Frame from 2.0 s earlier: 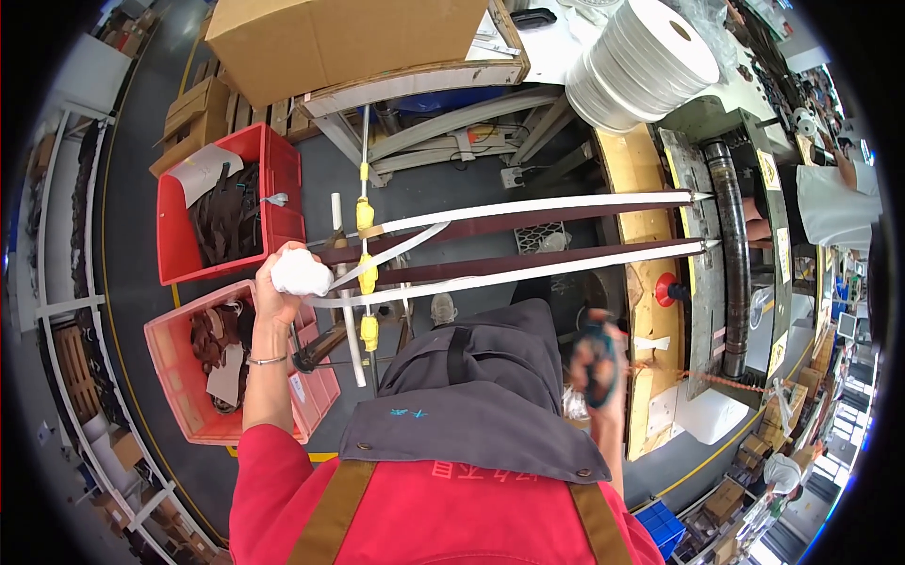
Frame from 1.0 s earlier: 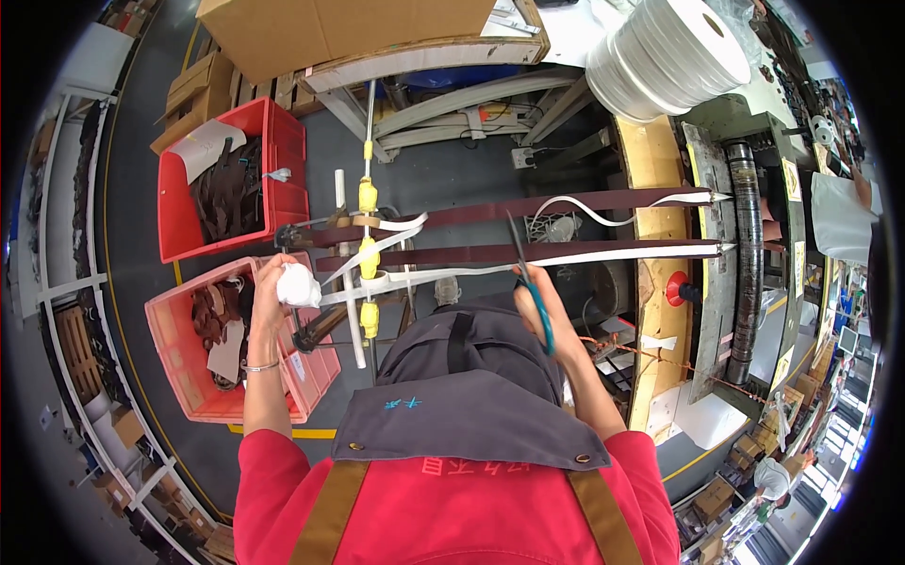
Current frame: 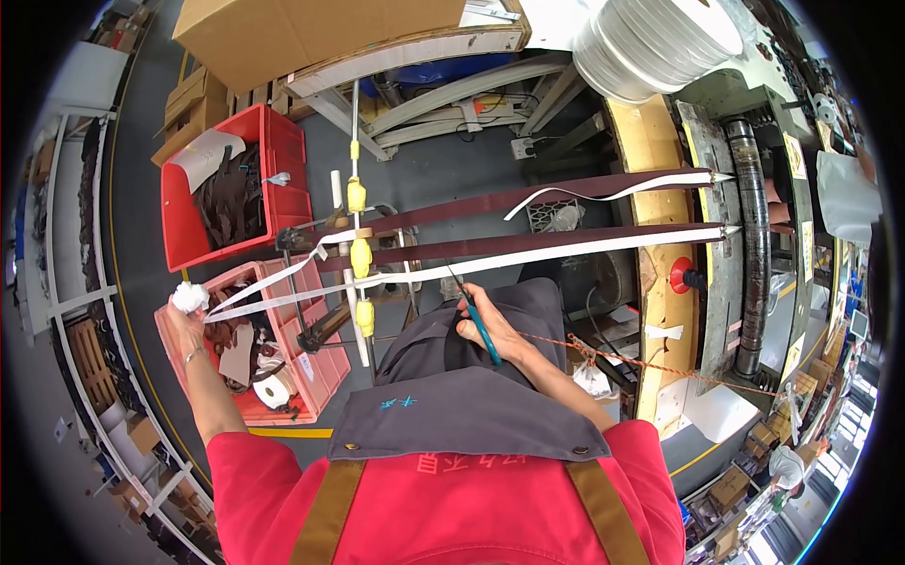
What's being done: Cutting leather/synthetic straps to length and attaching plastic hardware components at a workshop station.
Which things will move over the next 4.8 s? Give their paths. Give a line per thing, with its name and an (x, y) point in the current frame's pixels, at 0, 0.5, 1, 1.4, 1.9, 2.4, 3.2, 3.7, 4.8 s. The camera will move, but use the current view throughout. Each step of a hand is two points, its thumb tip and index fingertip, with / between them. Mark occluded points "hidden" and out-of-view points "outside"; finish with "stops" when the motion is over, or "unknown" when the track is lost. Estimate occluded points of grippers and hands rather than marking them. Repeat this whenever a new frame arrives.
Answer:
teal-handled scissors: (477, 319) (569, 383) (626, 442) (661, 399) stops
crumpled wad of white tape backing: (190, 298) (233, 253) (266, 216) (263, 219) (281, 266) (341, 288) (348, 315) (394, 420) (627, 409)
left hand: (174, 290)/(184, 286) (216, 242)/(231, 231) (254, 223)/(266, 205) (250, 229)/(264, 206) (261, 274)/(284, 249) (326, 287)/(341, 271) (327, 310)/(345, 301) (387, 422)/(391, 406) (470, 407)/(471, 396)
right hand: (452, 328)/(462, 287) (559, 371)/(582, 355) (630, 443)/(643, 438) (662, 422)/(676, 409) (398, 233)/(404, 224) (357, 233)/(355, 247) (355, 285)/(349, 296) (398, 398)/(393, 392) (631, 411)/(639, 417)

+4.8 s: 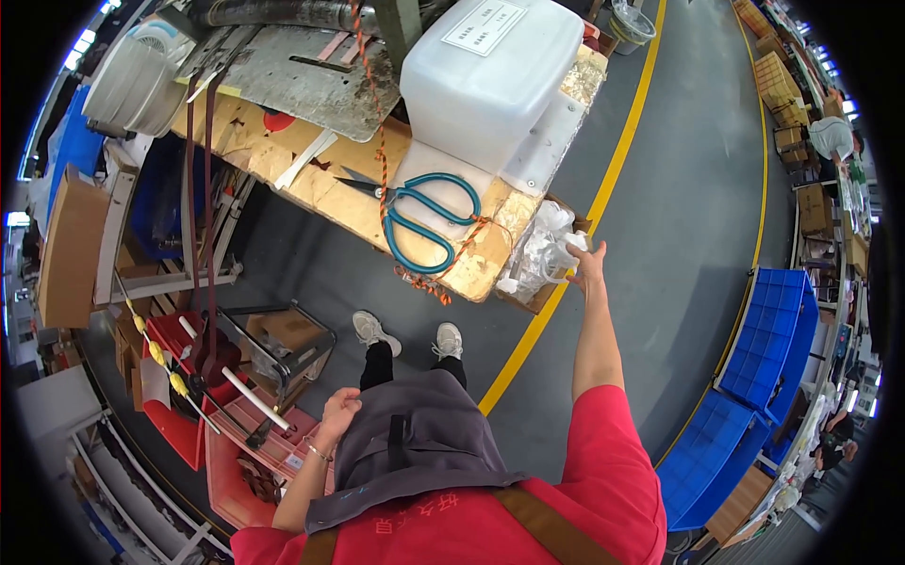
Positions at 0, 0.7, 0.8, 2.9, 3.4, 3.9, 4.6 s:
flat white tape roll: (98, 79) (98, 79) (98, 79) (145, 242) (145, 248) (143, 298) (135, 442)
left hand: (357, 403)/(357, 392) (329, 358)/(331, 345) (304, 348)/(306, 336) (97, 286)/(100, 261) (88, 308)/(104, 269) (81, 361)/(93, 312) (124, 443)/(128, 442)
right hand: (568, 247)/(599, 242) (288, 314)/(289, 306) (169, 232)/(170, 219) (96, 270)/(74, 252) (90, 296)/(82, 297) (154, 223)/(155, 227) (102, 47)/(106, 42)

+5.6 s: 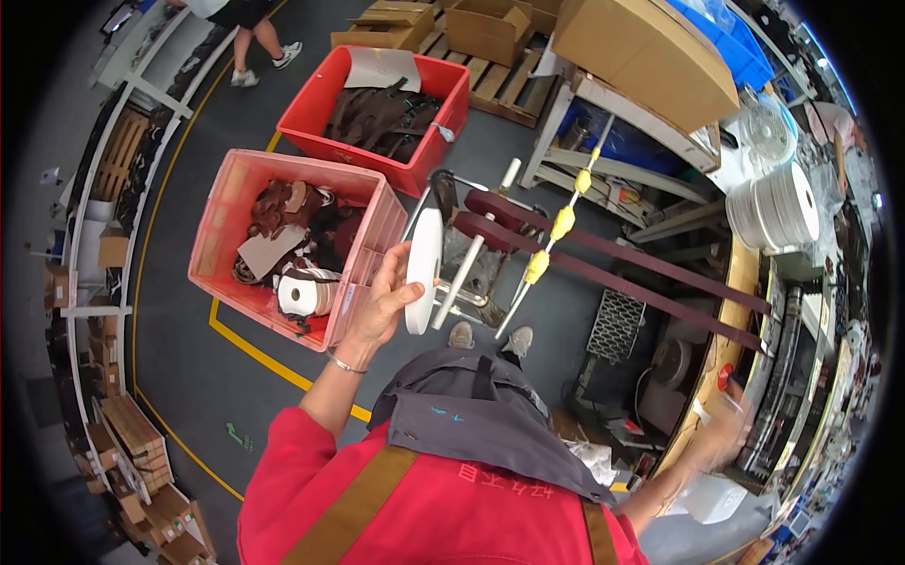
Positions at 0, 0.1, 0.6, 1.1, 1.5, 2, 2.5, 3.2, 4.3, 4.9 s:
flat white tape roll: (423, 270) (412, 292) (447, 366) (492, 328) (514, 285) (523, 272) (554, 227) (570, 195) (560, 196) (562, 199)
left hand: (420, 286)/(417, 243) (422, 299)/(410, 265) (450, 378)/(469, 364) (461, 340)/(466, 296) (496, 287)/(484, 257) (506, 273)/(490, 251) (539, 226)/(524, 200) (561, 200)/(546, 165) (549, 177)/(529, 165) (530, 167)/(518, 168)
right hand: (724, 399)/(732, 387) (546, 370)/(562, 339) (476, 381)/(475, 350) (514, 354)/(516, 341) (537, 308)/(540, 296) (550, 292)/(551, 280) (571, 252)/(575, 240) (589, 220)/(593, 205) (594, 217)/(589, 217) (600, 221)/(592, 217)

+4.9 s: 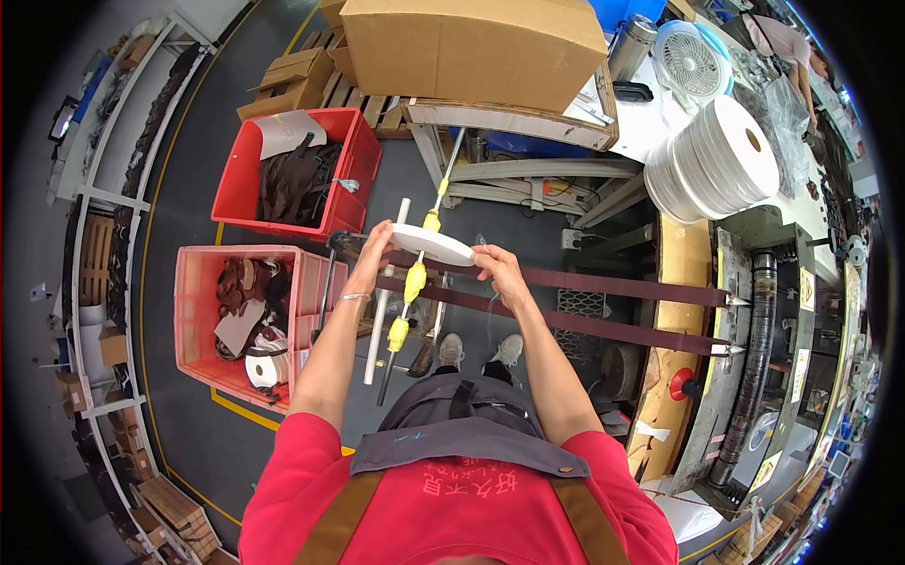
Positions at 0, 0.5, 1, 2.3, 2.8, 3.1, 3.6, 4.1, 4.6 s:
flat white tape roll: (433, 244) (427, 245) (426, 245) (384, 393) (382, 433) (380, 403) (399, 336) (423, 261) (431, 248)
left hand: (386, 225)/(389, 221) (390, 221)/(392, 218) (405, 249)/(404, 227) (361, 399)/(358, 386) (365, 423)/(364, 405) (353, 370)/(362, 371) (360, 312)/(379, 301) (404, 257)/(396, 235) (381, 233)/(393, 230)
right hand: (476, 259)/(470, 254) (458, 246)/(455, 245) (455, 281)/(453, 266) (425, 405)/(419, 393) (416, 430)/(414, 420) (422, 399)/(417, 387) (457, 329)/(442, 322) (484, 264)/(467, 261) (472, 261)/(470, 254)

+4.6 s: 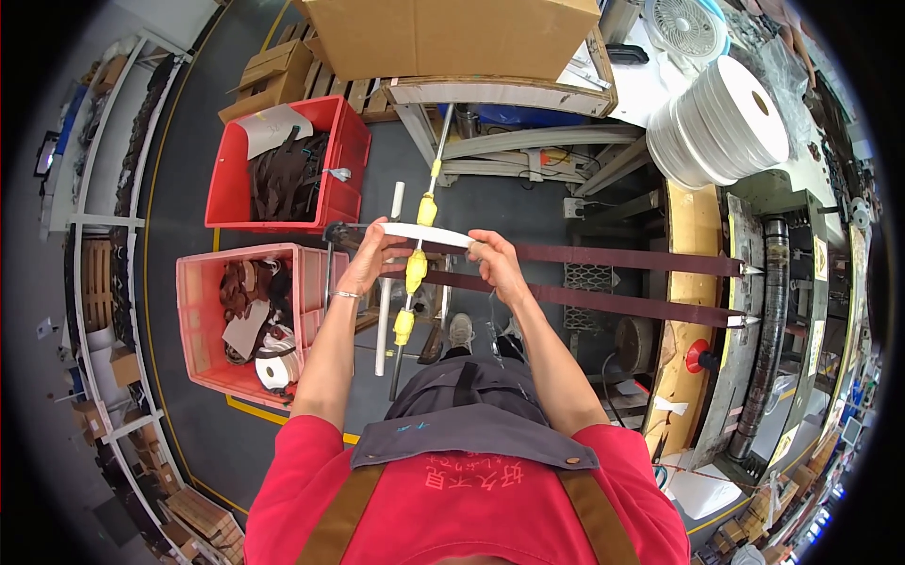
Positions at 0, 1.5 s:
left hand: (375, 224)/(388, 218) (557, 267)/(559, 268)
right hand: (473, 243)/(470, 235) (615, 270)/(612, 258)

